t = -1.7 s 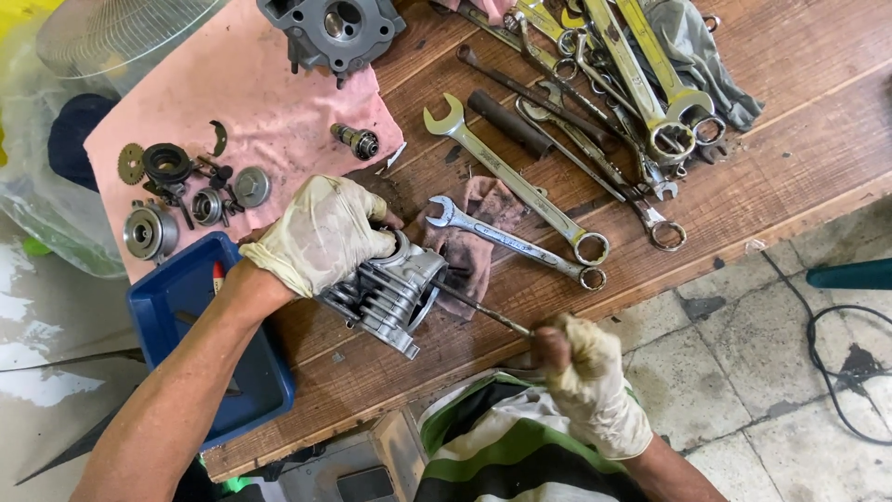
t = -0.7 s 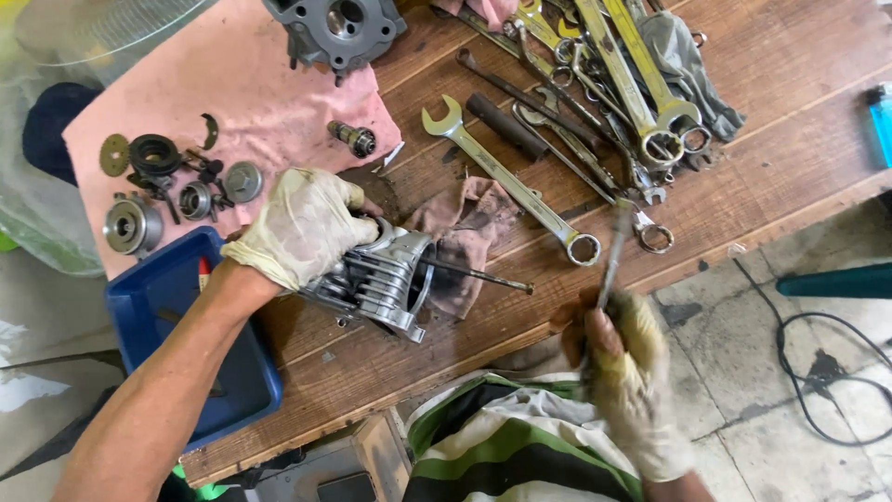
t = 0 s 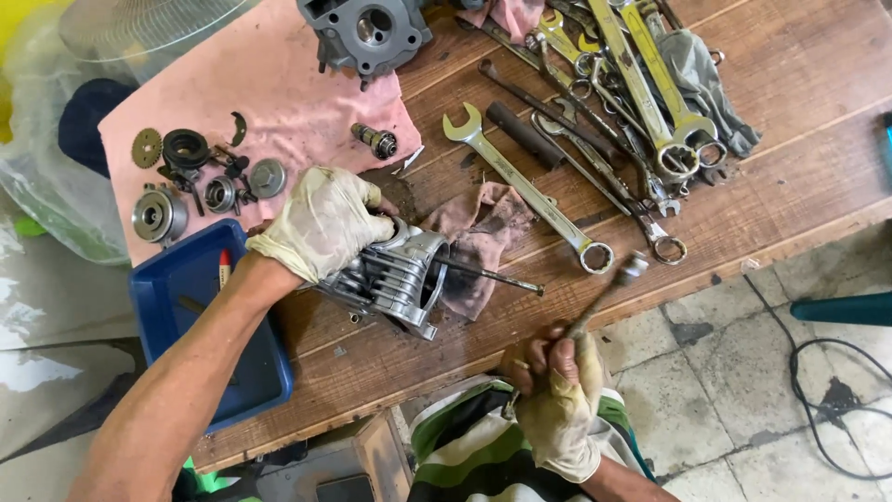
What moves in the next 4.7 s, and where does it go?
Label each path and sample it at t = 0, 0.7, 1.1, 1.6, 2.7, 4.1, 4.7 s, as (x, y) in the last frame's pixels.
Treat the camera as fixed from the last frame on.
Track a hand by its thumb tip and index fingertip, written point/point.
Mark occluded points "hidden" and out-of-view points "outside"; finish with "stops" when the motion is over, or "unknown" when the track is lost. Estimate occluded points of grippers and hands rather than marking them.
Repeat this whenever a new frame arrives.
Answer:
silver finned cylinder head: (397, 275) (398, 273) (396, 270) (389, 281) (391, 271) (386, 284) (385, 292)
medium silver combination wrench: (581, 321) (553, 325) (536, 316) (565, 285) (557, 283) (574, 311) (569, 317)
left hand: (389, 230)/(394, 222) (387, 227)/(392, 214) (385, 225)/(391, 213) (377, 229)/(368, 223) (379, 221)/(373, 224) (367, 215)/(376, 233) (354, 230)/(375, 226)
right hand: (551, 344)/(538, 337) (541, 335)/(529, 333) (531, 330)/(516, 330) (544, 298)/(532, 287) (559, 305)/(544, 268) (545, 326)/(539, 319) (542, 330)/(538, 320)

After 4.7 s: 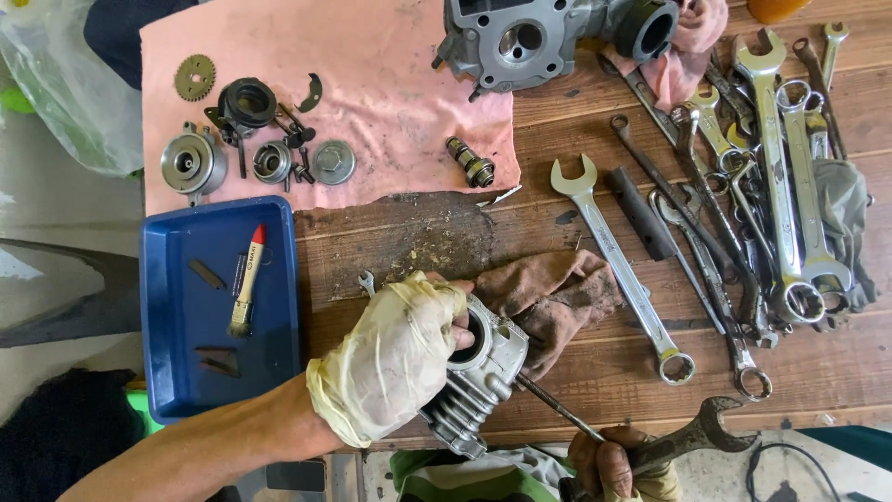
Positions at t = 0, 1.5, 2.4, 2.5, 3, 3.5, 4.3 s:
medium silver combination wrench: (655, 450) (526, 458) (595, 362) (594, 361) (614, 354) stops
left hand: (458, 296)/(473, 289) (458, 310)/(463, 289) (453, 309)/(469, 288) (452, 306)/(470, 287) (452, 306)/(468, 289) (452, 306)/(469, 285) (453, 321)/(464, 299)
right hand: (614, 449)/(611, 435) (534, 476)/(509, 471) (603, 389)/(585, 337) (603, 381)/(591, 351) outside/(524, 444) (515, 450)/(499, 425) (513, 435)/(512, 417)

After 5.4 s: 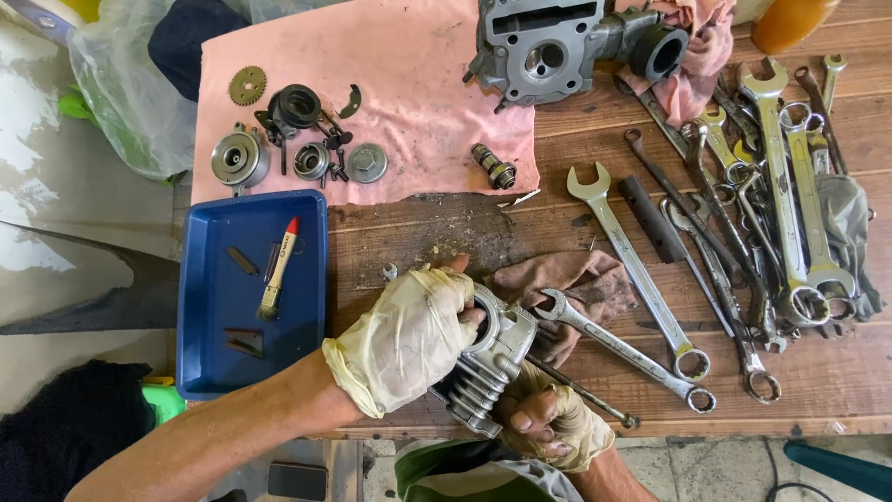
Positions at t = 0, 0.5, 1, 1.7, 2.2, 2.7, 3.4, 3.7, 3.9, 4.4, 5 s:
silver finned cylinder head: (484, 360) (484, 363) (489, 363) (481, 362) (493, 355) (498, 364) (490, 357) (474, 344) (470, 348) (473, 350) (478, 349)
left hand: (455, 301)/(464, 274) (432, 340)/(455, 292) (537, 378)/(512, 373) (451, 312)/(473, 325) (459, 297)/(458, 295) (456, 317)/(451, 295) (438, 338)/(455, 307) (448, 321)/(433, 319) (452, 316)/(433, 314) (437, 318)/(439, 313) (458, 344)/(449, 322)
right hand: (527, 416)/(528, 425) (515, 422)/(485, 403) (522, 415)/(504, 409) (511, 423)/(504, 411) (524, 411)/(498, 394) (514, 407)/(495, 409) (498, 414)/(518, 430) (505, 389)/(514, 406) (497, 381)/(524, 405) (504, 384)/(531, 418) (504, 376)/(538, 418)

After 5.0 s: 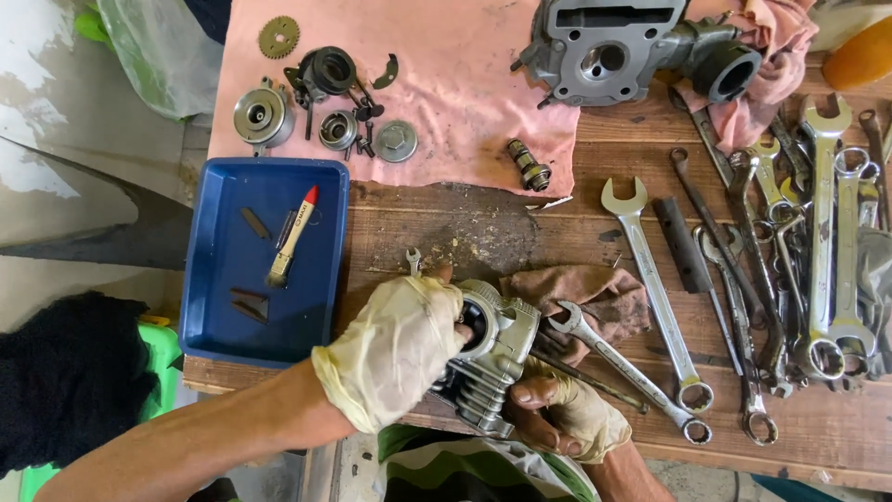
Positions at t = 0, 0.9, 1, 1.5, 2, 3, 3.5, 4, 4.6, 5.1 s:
left hand: (466, 342)/(460, 319) (468, 325)/(451, 267) (464, 321)/(456, 270) (446, 313)/(449, 262) (451, 310)/(460, 285) (464, 312)/(443, 314) (461, 324)/(467, 301) (440, 314)/(491, 313) (436, 319)/(443, 320) (429, 315)/(442, 327)
right hand: (515, 392)/(544, 439) (521, 390)/(545, 425) (522, 395)/(538, 425) (516, 392)/(510, 417) (519, 386)/(526, 422) (524, 384)/(549, 430) (517, 383)/(518, 413) (521, 394)/(515, 417) (518, 392)/(507, 413) (516, 394)/(539, 431)

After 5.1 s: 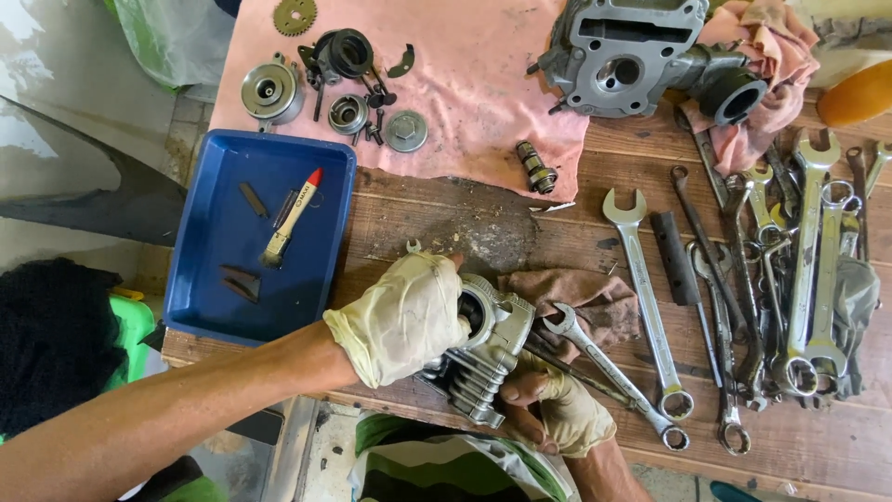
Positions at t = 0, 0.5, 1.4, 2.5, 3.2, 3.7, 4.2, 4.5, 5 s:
medium silver combination wrench: (616, 375) (618, 375) (681, 407) (625, 435) (628, 434) (649, 430) (629, 411) (622, 411) (624, 423)
left hand: (426, 310)/(438, 324) (460, 320)/(459, 280) (468, 322)/(458, 304) (461, 317)/(455, 307) (459, 322)/(436, 323) (460, 322)/(431, 329) (467, 327)/(438, 329) (470, 318)/(469, 307) (472, 318)/(469, 285)
right hand: (508, 395)/(528, 432) (617, 425)/(636, 393) (658, 437)/(683, 409) (606, 452)/(639, 413) (610, 451)/(634, 415) (611, 443)/(655, 408) (605, 429)/(632, 394) (603, 436)/(628, 392) (614, 445)/(623, 409)

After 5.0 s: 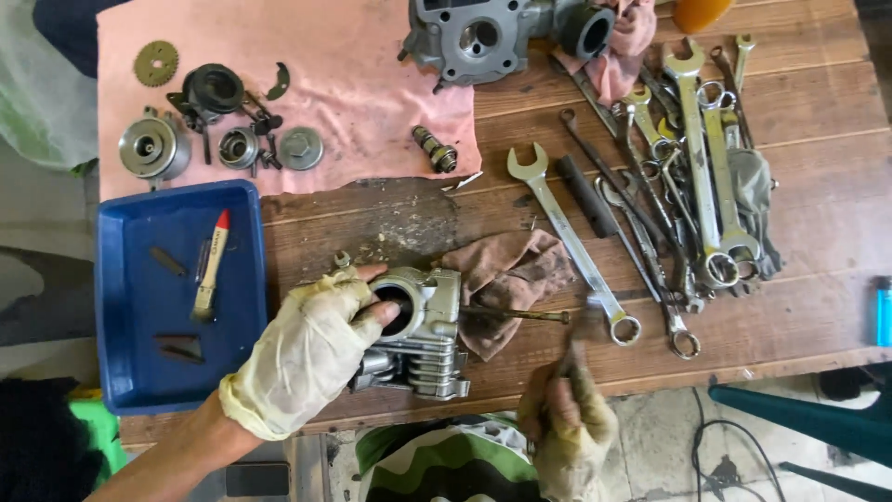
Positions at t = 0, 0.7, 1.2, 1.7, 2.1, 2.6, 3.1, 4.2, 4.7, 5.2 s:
medium silver combination wrench: (569, 360) (607, 350) (590, 361) (553, 350) (561, 353) (624, 373) (564, 350) (562, 335) (554, 294) (561, 306)
left hand: (393, 307)/(387, 277) (389, 305)/(383, 271) (390, 300)/(380, 303) (389, 313)/(373, 301) (387, 303)/(378, 292) (387, 300)/(396, 274) (389, 299)/(386, 278) (393, 310)/(397, 269) (392, 328)/(402, 272) (398, 379)/(371, 266)
right hand: (561, 383)/(563, 347) (592, 368)/(588, 338) (573, 378)/(573, 354) (550, 372)/(546, 340) (563, 373)/(551, 349) (591, 391)/(622, 351) (560, 380)/(569, 331) (551, 382)/(563, 327) (555, 341)/(558, 279) (565, 362)/(551, 308)

